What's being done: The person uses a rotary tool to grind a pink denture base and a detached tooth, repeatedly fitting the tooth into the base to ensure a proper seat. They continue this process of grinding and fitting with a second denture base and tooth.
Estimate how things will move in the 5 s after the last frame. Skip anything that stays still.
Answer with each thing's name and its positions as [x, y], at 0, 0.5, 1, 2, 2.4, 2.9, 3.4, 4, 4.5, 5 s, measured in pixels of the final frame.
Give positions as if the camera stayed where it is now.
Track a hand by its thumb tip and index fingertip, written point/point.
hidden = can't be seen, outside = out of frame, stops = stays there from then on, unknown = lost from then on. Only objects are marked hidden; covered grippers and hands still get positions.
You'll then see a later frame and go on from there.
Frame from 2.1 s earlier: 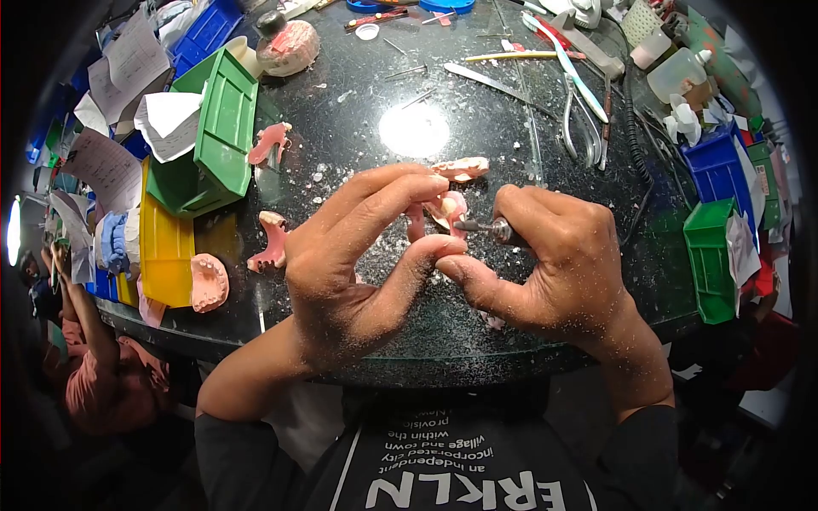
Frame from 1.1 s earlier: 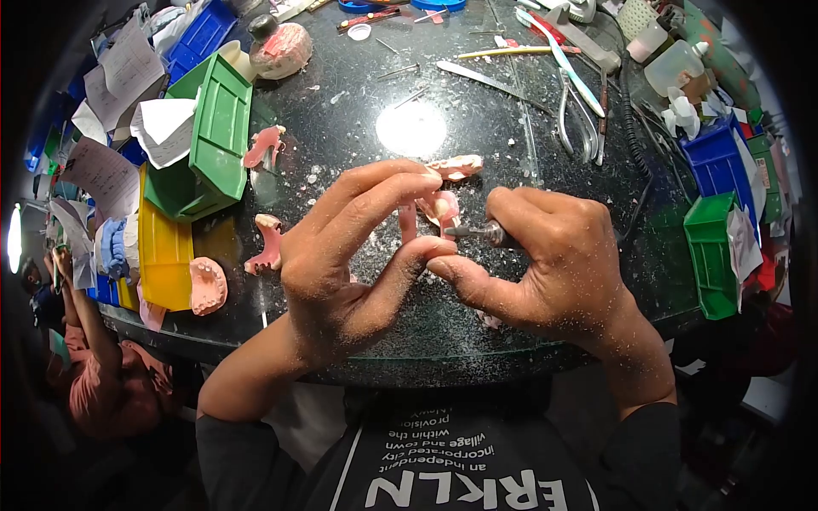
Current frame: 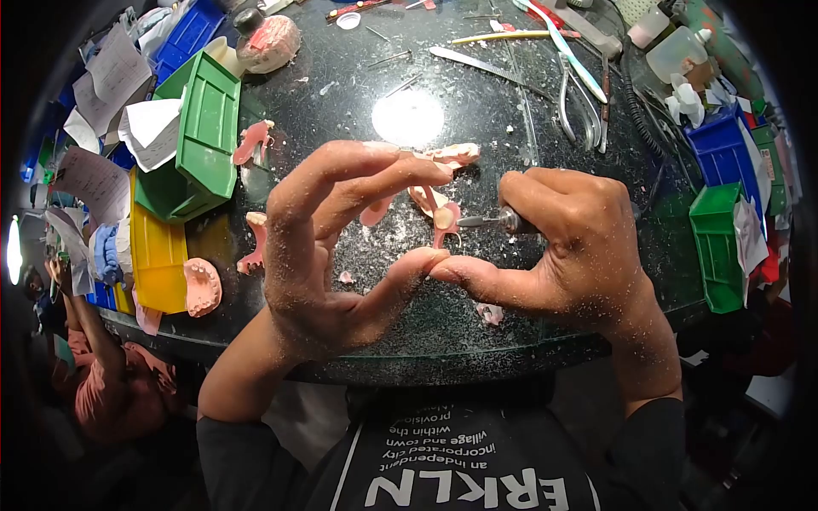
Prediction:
pink partial denture: [432, 207] [432, 209] [429, 210] [429, 212] [428, 213] [427, 212] [430, 212] [429, 209] [435, 208] [445, 228]
rotary grinding handpiece: [515, 221] [510, 229] [507, 227] [510, 225] [505, 228] [509, 222] [506, 227] [511, 221] [511, 229] [514, 248]
left hand: [438, 259]/[373, 130] [444, 272]/[360, 137] [439, 268]/[371, 140] [442, 272]/[357, 118] [434, 266]/[366, 123] [435, 261]/[356, 116] [438, 262]/[367, 119] [438, 262]/[365, 114] [431, 262]/[375, 126] [441, 290]/[376, 138]
right hand: [447, 274]/[542, 237] [445, 284]/[539, 240] [447, 279]/[535, 238] [447, 279]/[535, 235] [449, 281]/[529, 234] [446, 275]/[536, 234] [446, 277]/[530, 235] [441, 277]/[539, 236] [443, 281]/[529, 239] [452, 288]/[520, 245]

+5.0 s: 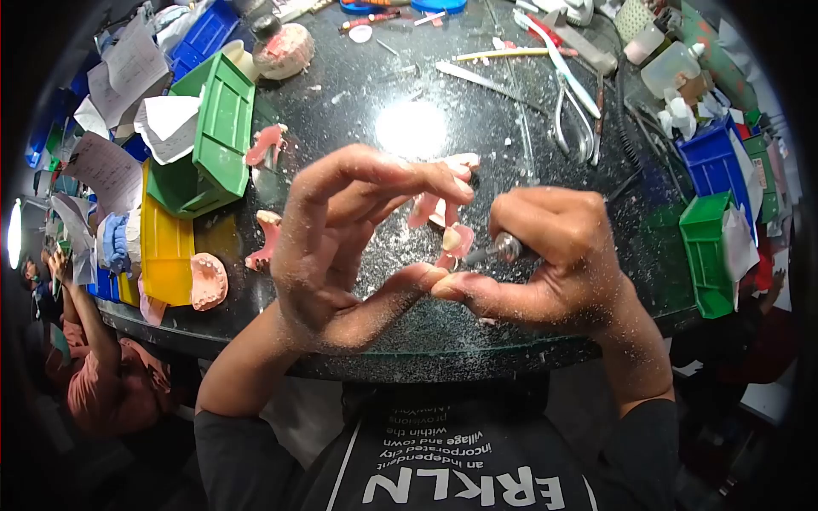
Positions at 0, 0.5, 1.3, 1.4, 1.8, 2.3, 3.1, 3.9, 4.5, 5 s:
pink partial denture: [450, 222] [550, 215] [700, 312] [698, 314] [685, 297] [677, 303] [675, 296] [436, 186] [451, 218] [447, 230]
rotary grinding handpiece: [510, 247] [653, 263] [683, 266] [688, 269] [685, 269] [680, 268] [677, 273] [576, 169] [521, 285] [506, 234]
left hand: [444, 281]/[397, 142] [533, 288]/[547, 138] [654, 366]/[734, 246] [653, 370]/[734, 252] [633, 372]/[706, 226] [626, 378]/[702, 233] [627, 367]/[697, 215] [436, 238]/[380, 91] [441, 254]/[446, 178] [435, 258]/[436, 188]
right hand: [453, 282]/[515, 244] [567, 253]/[573, 240] [582, 386]/[634, 247] [588, 394]/[645, 253] [574, 385]/[638, 258] [562, 390]/[632, 251] [558, 383]/[625, 257] [520, 194]/[543, 149] [462, 247]/[469, 231] [443, 273]/[531, 244]

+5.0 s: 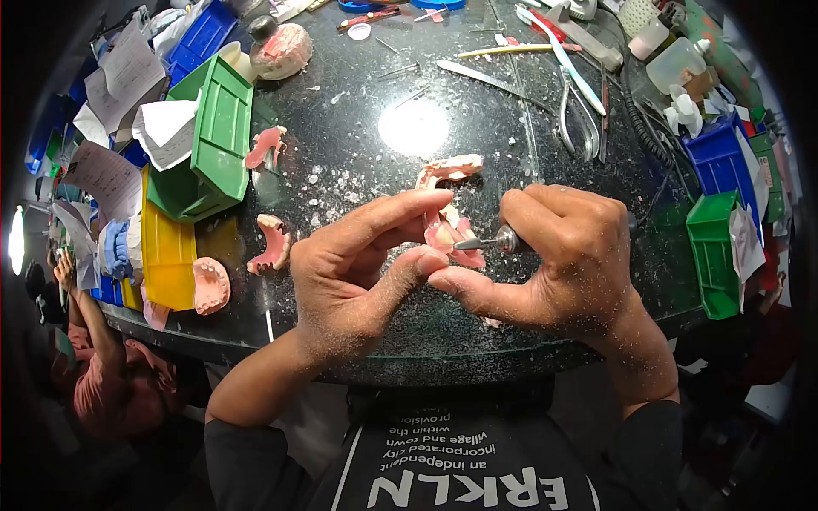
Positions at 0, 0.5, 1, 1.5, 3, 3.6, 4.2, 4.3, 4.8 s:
pink partial denture: [449, 236] [448, 235] [444, 236] [437, 242] [427, 243] [428, 248] [427, 243] stops
rotary grinding handpiece: [510, 239] [507, 239] [511, 239] [511, 236] [494, 242] [491, 240] [496, 242] [493, 248] [491, 248]
left hand: [437, 265]/[437, 193] [436, 263]/[436, 191] [436, 263]/[436, 191] [434, 267]/[433, 211] [427, 249]/[428, 213] [413, 246]/[428, 217] [425, 255]/[435, 216] stops
right hand: [445, 279]/[536, 249] [443, 280]/[535, 252] [451, 275]/[534, 245] [452, 273]/[538, 244] [451, 270]/[513, 245] [451, 265]/[511, 244] [451, 271]/[515, 248] stops

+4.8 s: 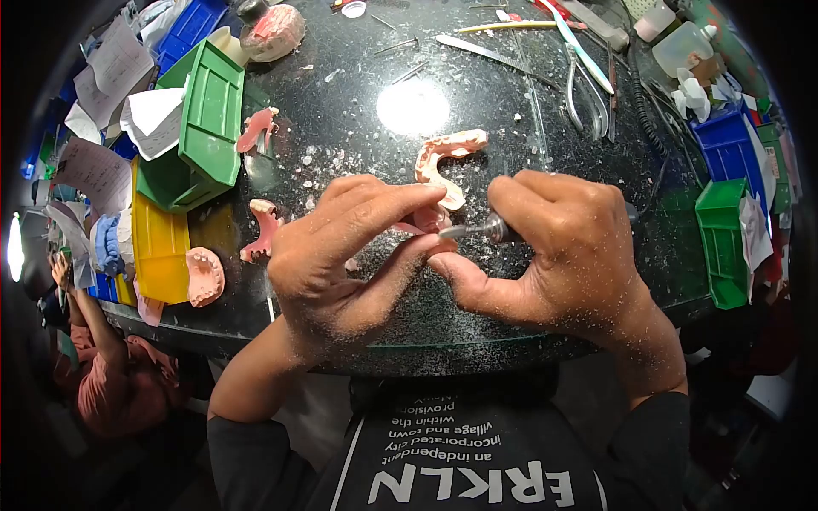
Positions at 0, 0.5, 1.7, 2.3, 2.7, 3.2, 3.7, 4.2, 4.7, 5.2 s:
pink partial denture: [428, 221] [432, 226] [421, 190] [421, 196] [423, 197] [423, 196] [574, 239] [690, 333] [688, 320] [687, 326]
rotary grinding handpiece: [500, 229] [500, 232] [511, 224] [505, 227] [505, 223] [505, 220] [682, 217] [678, 252] stops
left hand: [430, 241]/[439, 187] [433, 249]/[440, 194] [439, 241]/[366, 121] [435, 241]/[353, 119] [442, 243]/[366, 123] [441, 248]/[370, 121] [548, 336]/[574, 131] [643, 377]/[722, 254] [640, 370]/[723, 238] [644, 375]/[734, 248]
right hand: [447, 263]/[524, 233] [447, 271]/[527, 240] [450, 267]/[535, 234] [451, 265]/[528, 232] [455, 263]/[529, 227] [457, 268]/[519, 224] [609, 375]/[619, 197] [566, 396]/[629, 234] [572, 392]/[635, 234] [566, 388]/[629, 235]

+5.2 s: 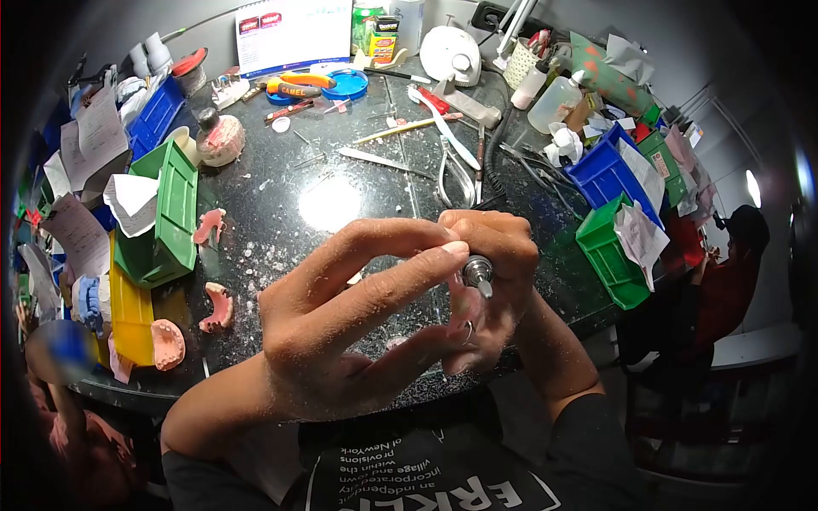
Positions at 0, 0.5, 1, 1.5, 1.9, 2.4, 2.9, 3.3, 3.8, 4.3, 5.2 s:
pink partial denture: [461, 299] [459, 298] [453, 291] [446, 286] [345, 255] [340, 271] [341, 277] [342, 279] stops
rotary grinding handpiece: [477, 270] [472, 268] [474, 268] [469, 274] [418, 255] [394, 280] [394, 285] [393, 288] [393, 292] stops
left hand: [461, 340]/[463, 248] [458, 341]/[460, 250] [450, 329]/[451, 240] [445, 326]/[445, 237] [356, 301]/[310, 183] [347, 311]/[319, 219] [345, 310]/[326, 225] [346, 312]/[329, 224] [350, 327]/[312, 222] [349, 329]/[309, 221] [346, 326]/[296, 218]
right hand: [420, 365]/[440, 268] [420, 365]/[436, 265] [414, 354]/[442, 271] [409, 352]/[442, 272] [363, 318]/[415, 255] [363, 324]/[410, 281] [362, 324]/[411, 283] [362, 326]/[415, 287] [361, 332]/[406, 291] stops

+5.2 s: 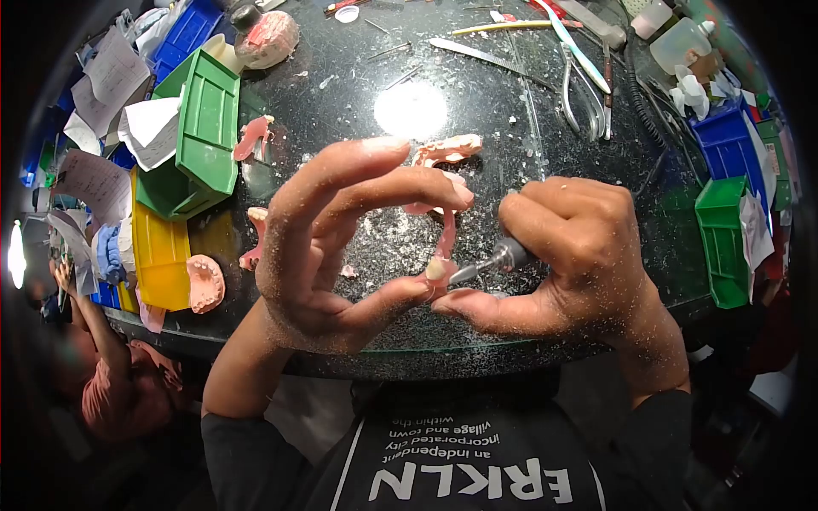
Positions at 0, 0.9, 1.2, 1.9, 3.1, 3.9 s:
pink partial denture: [446, 239] [432, 218] [421, 201] [410, 189] [446, 218] [386, 206]
rotary grinding handpiece: [510, 253] [511, 235] [509, 225] [506, 211] [567, 172] [519, 212]
left hand: [442, 298]/[368, 117] [442, 284]/[354, 112] [433, 255]/[325, 109] [427, 239]/[335, 104] [444, 231]/[436, 131] [428, 227]/[434, 190]
right hand: [453, 299]/[534, 248] [455, 290]/[536, 239] [457, 272]/[539, 235] [458, 262]/[532, 224] [518, 200]/[512, 217] [455, 259]/[539, 222]

